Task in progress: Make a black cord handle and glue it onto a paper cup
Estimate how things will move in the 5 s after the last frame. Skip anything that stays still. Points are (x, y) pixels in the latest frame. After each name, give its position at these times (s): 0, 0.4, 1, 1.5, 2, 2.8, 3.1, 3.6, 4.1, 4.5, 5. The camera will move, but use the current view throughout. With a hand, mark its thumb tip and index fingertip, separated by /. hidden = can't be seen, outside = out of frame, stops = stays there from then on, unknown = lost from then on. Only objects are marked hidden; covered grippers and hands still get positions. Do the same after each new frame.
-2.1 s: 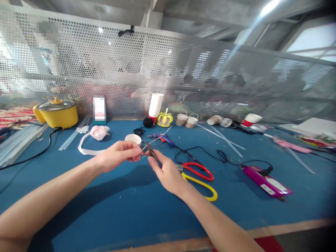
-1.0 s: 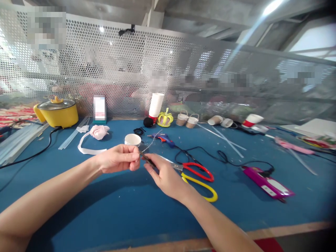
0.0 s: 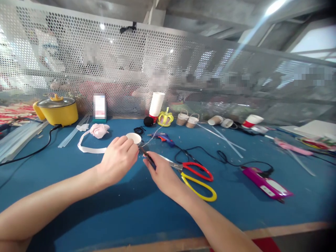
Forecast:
thin silver wire: (149, 142) (150, 143) (149, 143) (148, 142) (147, 141) (138, 152) (141, 148) (148, 159) (149, 161) (150, 158) (150, 157)
blue-handled pliers: (150, 160) (152, 160) (152, 159) (151, 159) (152, 161) (150, 172) (154, 176) (162, 155) (163, 156) (166, 151) (166, 150)
left hand: (137, 150)/(133, 158) (140, 151)/(134, 158) (139, 148)/(139, 156) (137, 149)/(134, 157) (140, 151)/(136, 158) (130, 144)/(138, 136) (126, 136)/(130, 137) (150, 172)/(147, 173) (151, 173)/(146, 176) (146, 168)/(143, 174) (142, 162)/(142, 169)
right hand: (144, 159)/(142, 159) (146, 161)/(143, 159) (146, 160)/(141, 158) (146, 159)/(144, 154) (145, 159)/(141, 158) (142, 175)/(138, 181) (155, 171)/(136, 171) (149, 155)/(151, 148) (150, 154)/(152, 148) (153, 149)/(155, 144) (154, 148)/(156, 144)

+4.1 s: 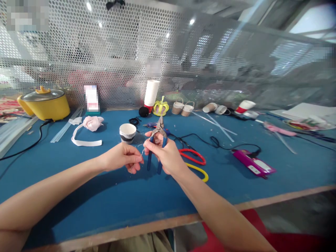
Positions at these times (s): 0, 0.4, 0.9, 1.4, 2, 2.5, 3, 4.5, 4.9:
thin silver wire: (144, 148) (145, 146) (145, 144) (145, 146) (143, 144) (142, 147) (144, 149) (128, 139) (128, 140)
blue-handled pliers: (158, 143) (160, 138) (160, 137) (160, 137) (160, 138) (158, 138) (160, 138) (150, 143) (150, 146)
left hand: (146, 159)/(142, 163) (141, 155)/(138, 161) (138, 150)/(138, 157) (139, 153)/(138, 159) (142, 148)/(140, 155) (140, 150)/(137, 158) (143, 152)/(143, 158) (136, 137)/(135, 145) (134, 138)/(133, 144)
right hand: (145, 141)/(147, 135) (148, 136)/(150, 132) (149, 136)/(151, 131) (149, 137)/(150, 132) (147, 137)/(149, 131) (146, 141)/(148, 133) (148, 139)/(150, 133) (143, 151)/(142, 138) (143, 149)/(143, 143)

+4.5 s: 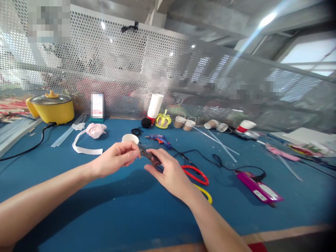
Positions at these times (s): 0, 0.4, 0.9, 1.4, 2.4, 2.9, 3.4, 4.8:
thin silver wire: (131, 151) (131, 153) (131, 155) (123, 163) (114, 166) (127, 157) (120, 162) (127, 156)
left hand: (140, 151)/(138, 159) (138, 151)/(136, 158) (137, 152)/(138, 159) (137, 157)/(139, 167) (137, 156)/(138, 165) (139, 155)/(139, 165) (137, 153)/(139, 165) (138, 152)/(140, 159)
right hand: (145, 165)/(145, 152) (145, 164)/(145, 156) stops

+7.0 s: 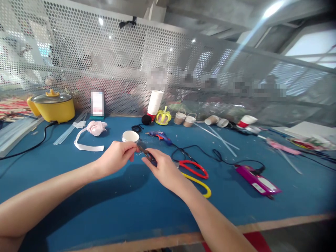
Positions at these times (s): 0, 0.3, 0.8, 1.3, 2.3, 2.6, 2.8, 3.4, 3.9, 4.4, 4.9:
thin silver wire: (125, 153) (124, 153) (112, 153) (121, 158) (130, 162) (133, 163) (136, 165) (137, 161) (139, 160) (135, 155) (135, 154)
blue-handled pliers: (150, 156) (149, 158) (148, 163) (141, 184) stops
left hand: (134, 150)/(135, 158) (132, 149)/(135, 157) (130, 135)/(130, 139) (134, 136)/(136, 138) (129, 130)/(127, 135) (133, 134)/(132, 137) (135, 136)/(132, 140) (136, 138)/(133, 141) (137, 139)/(131, 142) (135, 136)/(129, 141) (134, 135)/(129, 139)
right hand: (143, 158)/(142, 152) (141, 159)/(141, 157) (139, 168)/(142, 154) (130, 170)/(129, 161) (125, 156)/(126, 159) (131, 157)/(130, 160) (133, 156)/(131, 157) (133, 153)/(132, 155) (137, 152)/(133, 157) (133, 157)/(131, 159) (134, 154)/(131, 158)

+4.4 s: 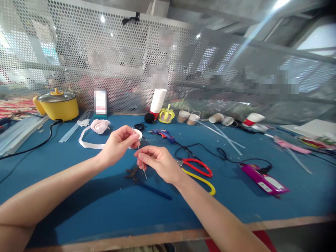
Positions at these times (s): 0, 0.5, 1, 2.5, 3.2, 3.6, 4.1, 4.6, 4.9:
thin silver wire: (140, 153) (139, 151) (135, 144) (137, 140) (162, 128) (163, 125) (170, 122) (164, 124) (161, 125)
blue-handled pliers: (145, 181) (145, 181) (145, 181) (145, 181) (146, 177) (145, 177) (141, 147) (127, 116) (128, 118)
left hand: (139, 134)/(133, 138) (138, 132)/(133, 137) (134, 127)/(129, 131) (138, 132)/(134, 136) (142, 190)/(147, 169) (138, 191)/(141, 177) (129, 156)/(133, 149) (126, 121)/(124, 119) (126, 122)/(129, 116)
right hand: (137, 154)/(135, 156) (138, 151)/(135, 155) (138, 153)/(135, 155) (140, 153)/(136, 155) (162, 132)/(161, 136) (161, 131)/(161, 136) (168, 128)/(166, 134) (162, 131)/(162, 138) (160, 133)/(160, 140)

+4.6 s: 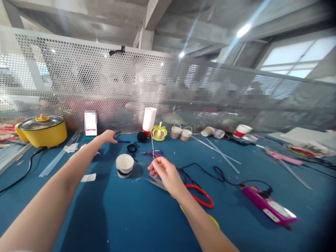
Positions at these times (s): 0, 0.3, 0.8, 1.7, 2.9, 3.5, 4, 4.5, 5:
thin silver wire: (153, 150) (150, 151) (129, 163) (129, 164) (126, 157) hidden hidden (120, 150) (114, 133)
blue-handled pliers: (118, 138) (118, 140) (107, 145) stops
black cord bundle: (132, 148) (132, 148) (132, 148) (132, 148) (132, 148) (132, 148) (131, 158) (127, 152) (122, 136)
white paper cup with black band: (125, 166) (125, 166) (125, 166) (125, 166) (117, 159) (110, 160) (106, 160) stops
left hand: (117, 142)/(115, 140) (117, 143)/(120, 137) (130, 155)/(130, 156) (131, 154)/(129, 154) (118, 164)/(115, 163) (117, 155)/(115, 153) (124, 182)/(123, 182) (118, 158)/(116, 162) (124, 139)/(120, 141)
right hand: (152, 160)/(153, 166) (150, 162)/(150, 168) (130, 180)/(132, 182) (132, 181)/(132, 181) (136, 159)/(136, 159) (143, 144)/(142, 146) (134, 156)/(133, 156) (130, 150)/(130, 151) (125, 134)/(127, 133)

